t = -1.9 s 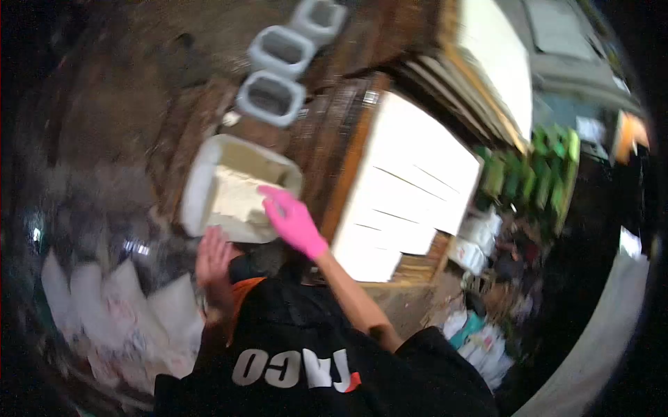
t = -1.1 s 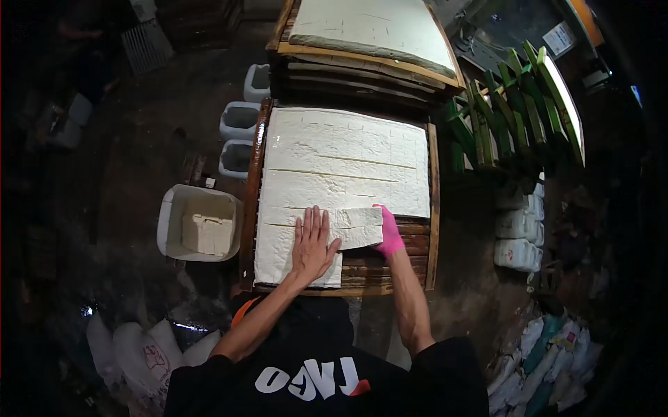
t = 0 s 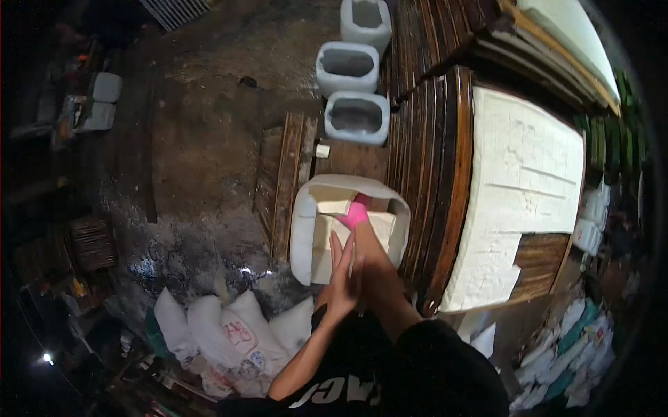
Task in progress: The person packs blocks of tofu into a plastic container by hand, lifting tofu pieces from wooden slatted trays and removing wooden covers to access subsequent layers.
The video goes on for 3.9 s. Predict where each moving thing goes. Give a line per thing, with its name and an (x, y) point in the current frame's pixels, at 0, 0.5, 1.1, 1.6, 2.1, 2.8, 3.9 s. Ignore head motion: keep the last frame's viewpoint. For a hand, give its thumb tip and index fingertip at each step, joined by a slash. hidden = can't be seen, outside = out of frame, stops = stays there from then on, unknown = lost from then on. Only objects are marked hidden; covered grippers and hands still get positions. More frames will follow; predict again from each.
white tofu slab: (491, 288) (491, 288) (488, 284) (489, 286) (398, 256) (376, 226) (410, 288)
left hand: (362, 259)/(350, 235) (284, 311)/(287, 299) (482, 323)/(494, 286) (488, 314)/(499, 282) (406, 265)/(372, 247) (369, 213)/(374, 216) (495, 268)/(498, 245)
right hand: (354, 191)/(340, 192) (346, 194)/(347, 196) (512, 292)/(520, 278) (515, 267)/(500, 269) (421, 264)/(415, 255) (387, 197)/(385, 206) (518, 230)/(508, 231)

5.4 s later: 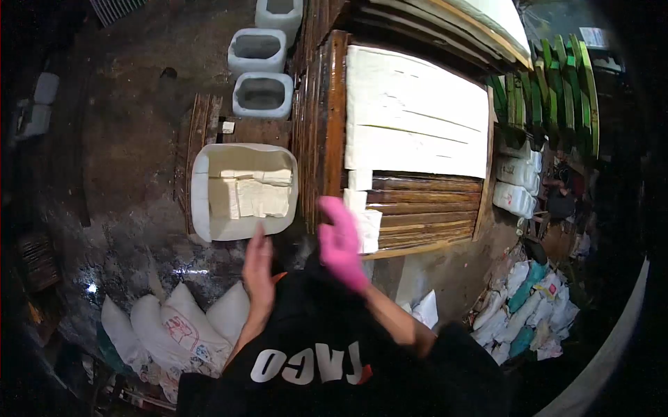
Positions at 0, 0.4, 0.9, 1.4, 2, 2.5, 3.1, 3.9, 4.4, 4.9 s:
group of white tofu blocks: (366, 230) (363, 232) (396, 218) (377, 194) (344, 194) (244, 198) (242, 200) (227, 202) stops
white tofu slab: (467, 163) (467, 163) (467, 163) (467, 163) (467, 163) (467, 163) (467, 163) (467, 163) (468, 159) (434, 197)
left hand: (265, 247)/(259, 228) (363, 247)/(347, 222) (399, 241)/(378, 213) (366, 220)/(353, 176) (353, 239)/(324, 184) (225, 210)/(242, 201) (203, 272)/(204, 252) (566, 334)/(583, 282) (568, 299)/(573, 262) (421, 202)/(371, 169)
right hand: (325, 226)/(326, 203) (376, 230)/(375, 215) (398, 219)/(397, 205) (401, 168)/(373, 172) (385, 169)/(324, 159) (242, 184)/(243, 193) (230, 182)/(237, 185) (486, 153)/(481, 147) (493, 149)/(476, 139) (475, 185)/(421, 158)

